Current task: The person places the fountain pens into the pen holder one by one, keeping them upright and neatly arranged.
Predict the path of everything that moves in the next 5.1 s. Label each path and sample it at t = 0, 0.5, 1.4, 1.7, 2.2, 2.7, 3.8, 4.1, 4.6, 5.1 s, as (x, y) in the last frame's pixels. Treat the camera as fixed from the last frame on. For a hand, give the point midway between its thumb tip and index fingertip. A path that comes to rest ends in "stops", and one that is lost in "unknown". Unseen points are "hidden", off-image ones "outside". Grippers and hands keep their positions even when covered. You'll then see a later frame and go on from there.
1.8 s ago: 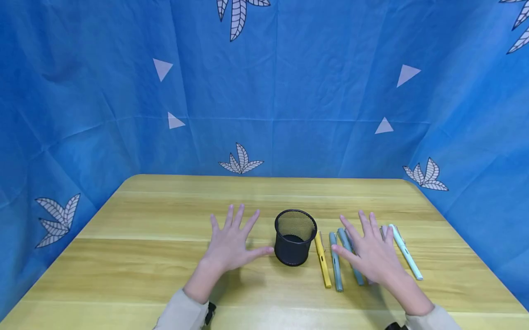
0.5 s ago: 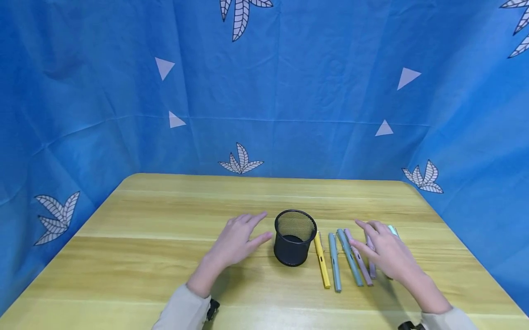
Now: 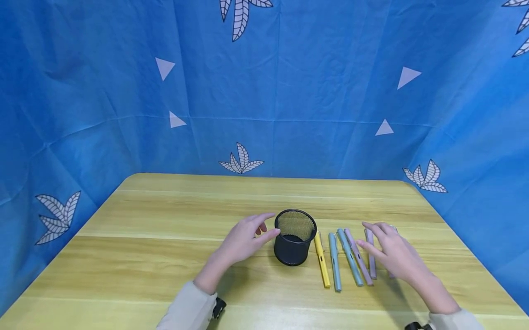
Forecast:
left hand: (280, 220) (286, 221) (287, 222) stops
right hand: (361, 230) (365, 231) (378, 232) (382, 234) (390, 232) (393, 230) (394, 231) stops

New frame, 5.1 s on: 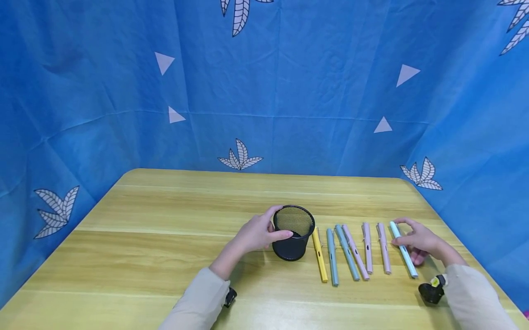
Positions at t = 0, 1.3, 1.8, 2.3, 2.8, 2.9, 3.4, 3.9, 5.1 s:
pale mint fountain pen: (403, 249) (383, 228) (373, 220) (357, 213) (337, 208) (333, 208) (325, 204) (317, 202) (298, 204)
right hand: (392, 231) (384, 208) (373, 200) (358, 193) (339, 187) (336, 186) (327, 184) (319, 182) (307, 182)

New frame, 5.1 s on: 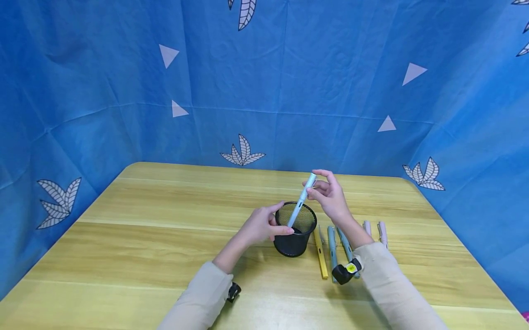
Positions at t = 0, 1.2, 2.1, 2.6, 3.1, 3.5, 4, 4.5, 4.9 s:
pale mint fountain pen: (302, 201) (295, 218) (295, 223) stops
right hand: (310, 180) (301, 191) (304, 192) (312, 194) (320, 197) (328, 200) (338, 204) (346, 207) (354, 211)

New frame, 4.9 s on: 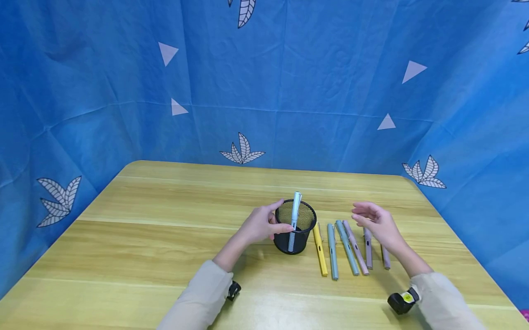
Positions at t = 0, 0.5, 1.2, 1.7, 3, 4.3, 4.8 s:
pale lilac fountain pen: (385, 252) (385, 252) (385, 252) (385, 252) (383, 245) (387, 246) (386, 240)
right hand: (353, 209) (364, 217) (376, 221) (381, 221) (384, 229) (385, 233) (385, 229)

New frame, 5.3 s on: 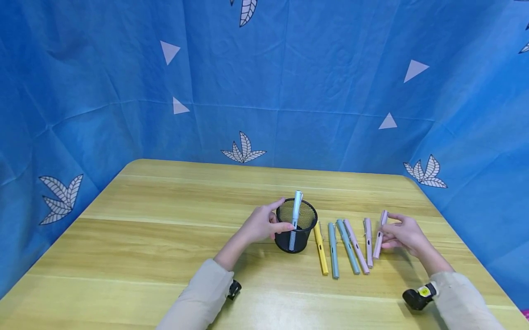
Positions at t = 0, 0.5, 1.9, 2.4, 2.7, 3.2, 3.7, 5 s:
pale lilac fountain pen: (380, 235) (376, 230) (351, 203) (342, 197) (335, 194) (324, 197) (316, 201) (301, 218)
right hand: (383, 220) (381, 212) (360, 188) (351, 181) (347, 177) (336, 180) (326, 183) (308, 194)

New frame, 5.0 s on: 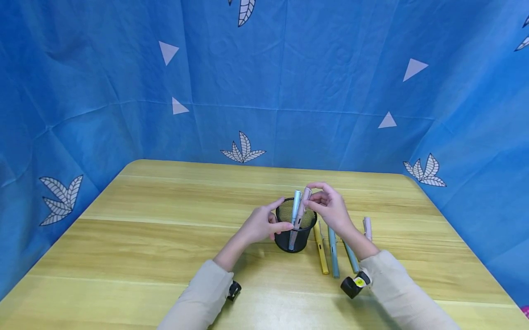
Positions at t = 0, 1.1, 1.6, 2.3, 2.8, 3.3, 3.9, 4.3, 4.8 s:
right hand: (307, 193) (308, 191) (307, 193) (318, 194) (331, 200) (342, 203) (352, 207) (360, 211) (367, 215)

